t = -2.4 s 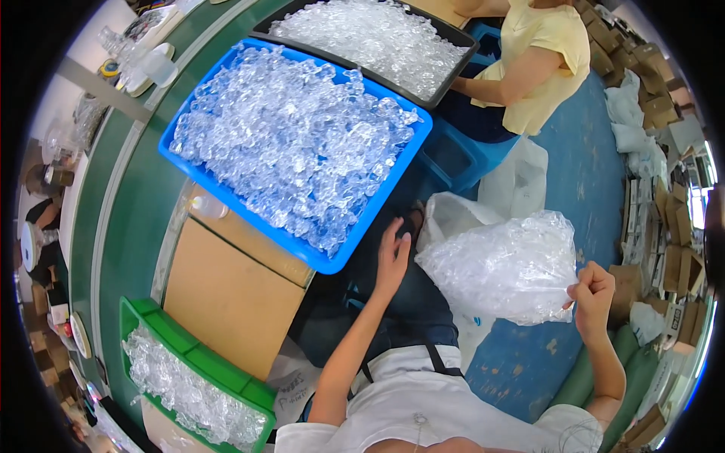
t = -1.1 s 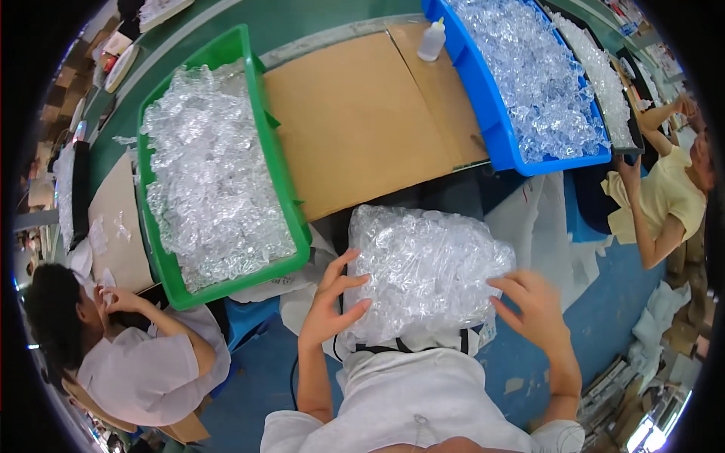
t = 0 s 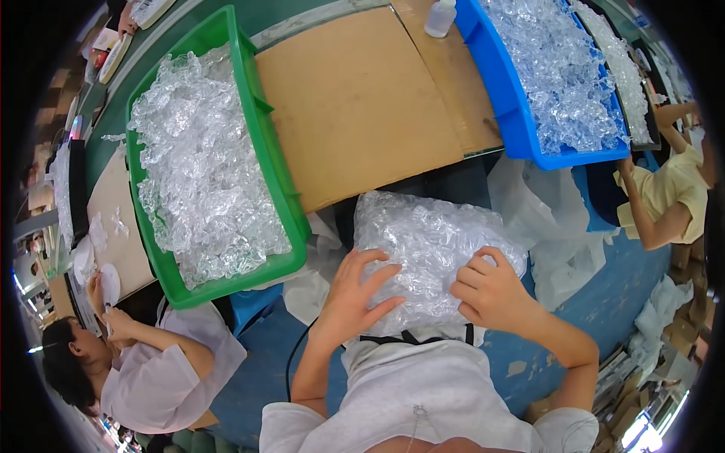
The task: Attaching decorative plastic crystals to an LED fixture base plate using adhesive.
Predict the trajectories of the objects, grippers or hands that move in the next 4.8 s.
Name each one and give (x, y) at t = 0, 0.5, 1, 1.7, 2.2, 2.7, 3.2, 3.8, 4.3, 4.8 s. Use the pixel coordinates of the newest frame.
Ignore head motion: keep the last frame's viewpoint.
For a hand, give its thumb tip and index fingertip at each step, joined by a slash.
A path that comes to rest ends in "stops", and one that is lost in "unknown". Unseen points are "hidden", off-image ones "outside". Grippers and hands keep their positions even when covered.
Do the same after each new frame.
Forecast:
clear plastic bag of crystals: (431, 258) (432, 246) (426, 237) (433, 245) (432, 249) (426, 243) (471, 251) (177, 115) (178, 129) (166, 135)
left hand: (398, 302)/(399, 270) (448, 313)/(463, 302) (453, 309)/(450, 304) (444, 320)/(426, 313) (440, 309)/(422, 308) (360, 238)/(361, 214) (394, 307)/(387, 249) (109, 218)/(107, 191) (136, 221)/(117, 217) (137, 128)/(96, 128)
right hand: (465, 302)/(460, 292) (484, 316)/(476, 311) (483, 305)/(475, 304) (483, 319)/(485, 314) (486, 310)/(488, 311) (517, 253)/(503, 218) (564, 280)/(546, 253) (148, 10)/(138, 15) (138, 42)/(140, 40) (124, 103)/(108, 84)

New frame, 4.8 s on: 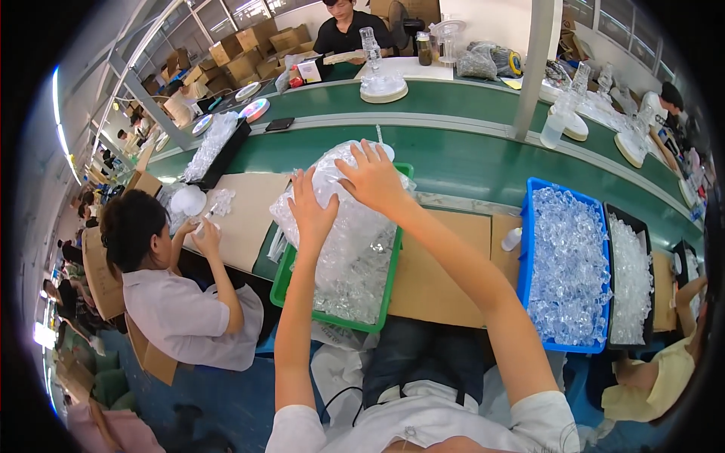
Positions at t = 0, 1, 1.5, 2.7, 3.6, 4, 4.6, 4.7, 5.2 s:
white round base plate with upright crystal: (384, 152) (411, 160) (464, 228) (447, 251) (446, 265) (447, 267) (451, 263) (451, 263) (455, 267)
clear plastic crystal piece: hidden hidden hidden (450, 287) (461, 272) (471, 276) (465, 272) (459, 273) (451, 272)
left hand: (334, 197)/(312, 169) (342, 265)/(337, 246) (373, 297)/(372, 286) (454, 305)/(453, 287) (457, 310)/(452, 289) (456, 312)/(454, 292) (459, 310)/(457, 289) (459, 310)/(456, 289) (447, 311)/(441, 292)
right hand: (341, 180)/(340, 160) (415, 135)/(430, 128) (468, 201)/(462, 193) (463, 288)/(451, 280) (460, 278)/(466, 265) (467, 277)/(475, 267) (455, 274)/(462, 267) (455, 276)/(463, 266) (542, 291)/(542, 278)

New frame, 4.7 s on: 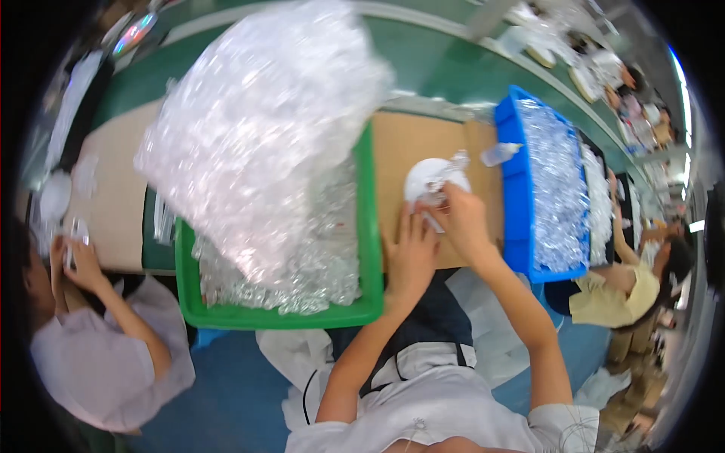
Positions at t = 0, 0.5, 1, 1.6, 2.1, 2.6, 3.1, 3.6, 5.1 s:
white round base plate with upright crystal: (436, 190) (445, 196) (446, 195) (449, 195) (456, 198) (466, 194) (469, 194) (473, 187) (477, 177)
small glue bottle with yellow nozzle: (498, 154) (498, 154) (498, 154) (498, 154) (493, 155) (470, 251) (472, 246) (470, 242) (473, 238)
bluish clear plastic crystal piece: hidden (535, 206) (461, 217) (442, 212) (441, 205) stops
left hand: (436, 245)/(430, 219) (421, 248)/(409, 224) (423, 249)/(412, 225) (427, 252)/(429, 218) (425, 251)/(428, 219) (432, 248)/(432, 214) (434, 248)/(434, 213) (435, 237)/(439, 206) (442, 225)/(459, 192)
right hand: (434, 204)/(442, 190) (537, 220)/(535, 204) (478, 221)/(486, 218) (447, 216)/(457, 213) (475, 158)/(500, 154) (457, 256)/(468, 246) (460, 248)/(469, 242) (457, 245)/(468, 235) (459, 240)/(472, 229)

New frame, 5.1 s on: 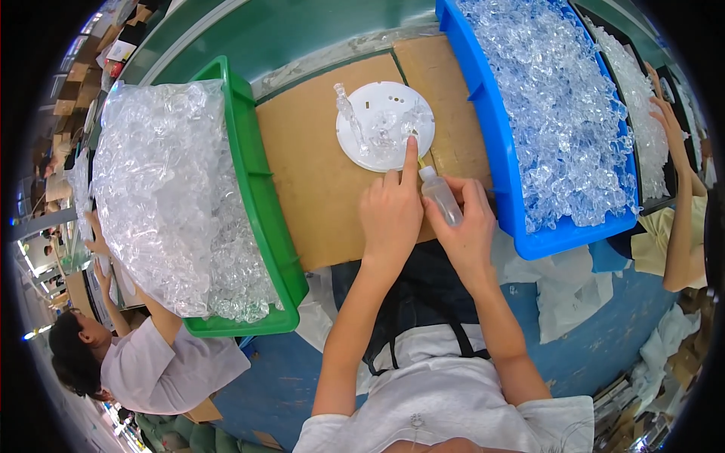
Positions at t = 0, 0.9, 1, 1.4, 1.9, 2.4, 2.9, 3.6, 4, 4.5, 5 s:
white round base plate with upright crystal: (385, 126) (385, 126) (385, 127) (381, 123) (376, 124) (374, 123) (373, 124) (363, 126) (368, 151) stops
small glue bottle with yellow nozzle: (441, 197) (430, 197) (431, 197) (430, 202) (430, 200) (429, 197) (442, 196) (429, 181) (401, 194) (379, 168) (415, 179)
left hand: (405, 185)/(411, 139) (368, 181)/(369, 151) (369, 182)/(370, 155) (377, 187)/(379, 157) (384, 190)/(388, 158) (387, 195)/(388, 160) (381, 198)/(382, 167) (364, 155)/(339, 142) (348, 182)/(333, 159) (350, 185)/(335, 160) (358, 183)/(339, 157)
right hand: (429, 201)/(446, 182) (420, 202)/(435, 182) (421, 202)/(436, 182) (421, 208)/(434, 187) (421, 205)/(435, 184) (419, 202)/(434, 182) (431, 200)/(446, 179) (417, 192)/(431, 170) (389, 217)/(403, 192) (380, 199)/(392, 175) (411, 197)/(422, 167)

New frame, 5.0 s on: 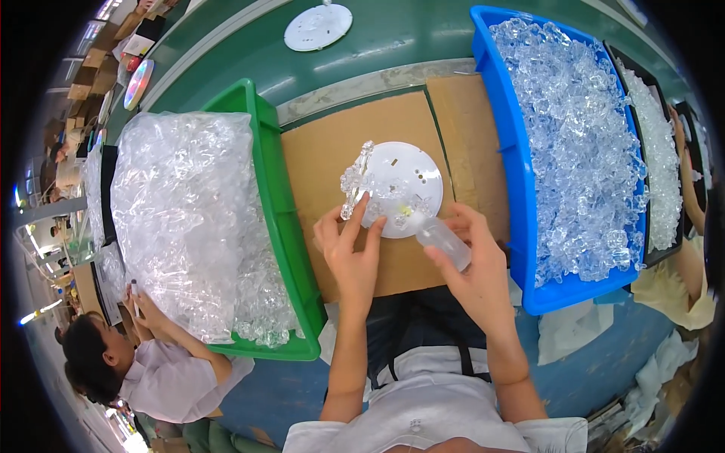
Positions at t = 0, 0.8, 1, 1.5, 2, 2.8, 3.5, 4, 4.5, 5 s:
white round base plate with upright crystal: (397, 189) (376, 140) (354, 81) (437, 11) stops
white round base plate with upright crystal: (317, 27) (317, 27) (317, 27) (317, 27) outside (372, 208) (372, 208) (380, 204) (399, 217) (406, 216)
small glue bottle with yellow nozzle: (442, 241) (470, 171) stops
clear plastic crystal piece: hidden hidden hidden hidden hidden hidden (367, 320) (424, 245) (411, 243) (397, 232)
left hand: (382, 222)/(366, 197) (348, 113)/(334, 118) (319, 47)/(308, 50) (445, 42)/(436, 34) unknown
right hand: (433, 247)/(447, 218) (453, 182)/(481, 154) (449, 260)/(483, 216) outside outside (402, 239)/(351, 199) (392, 315)/(358, 301) (431, 252)/(425, 226) (415, 250)/(427, 223) (406, 238)/(413, 218)

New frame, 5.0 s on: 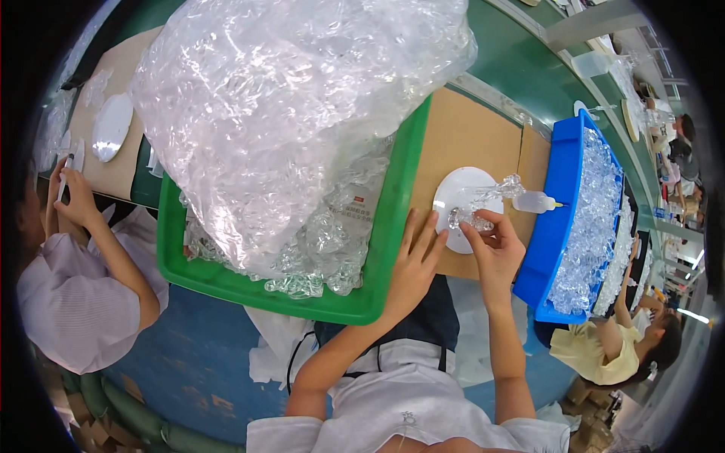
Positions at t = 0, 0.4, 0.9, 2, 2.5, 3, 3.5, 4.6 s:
small glue bottle with yellow nozzle: (534, 202) (534, 202) (534, 202) (534, 202) (534, 202) (534, 202) (534, 202) (509, 286)
bluish clear plastic crystal piece: hidden hidden hidden (588, 236) (479, 242) (476, 232) (472, 229) (460, 231)
left hand: (433, 261)/(445, 232) (432, 261)/(445, 231) (432, 261)/(441, 235) (423, 250)/(426, 225) (426, 250)/(428, 225) (426, 252)/(430, 227) (426, 253)/(430, 225) (440, 247)/(450, 229)
right hand: (465, 228)/(476, 215) (456, 221)/(471, 208) (461, 221)/(475, 207) (579, 244)/(586, 230) (473, 253)/(488, 228) (475, 237)/(485, 229) (468, 233)/(480, 227) (482, 284)/(509, 266)

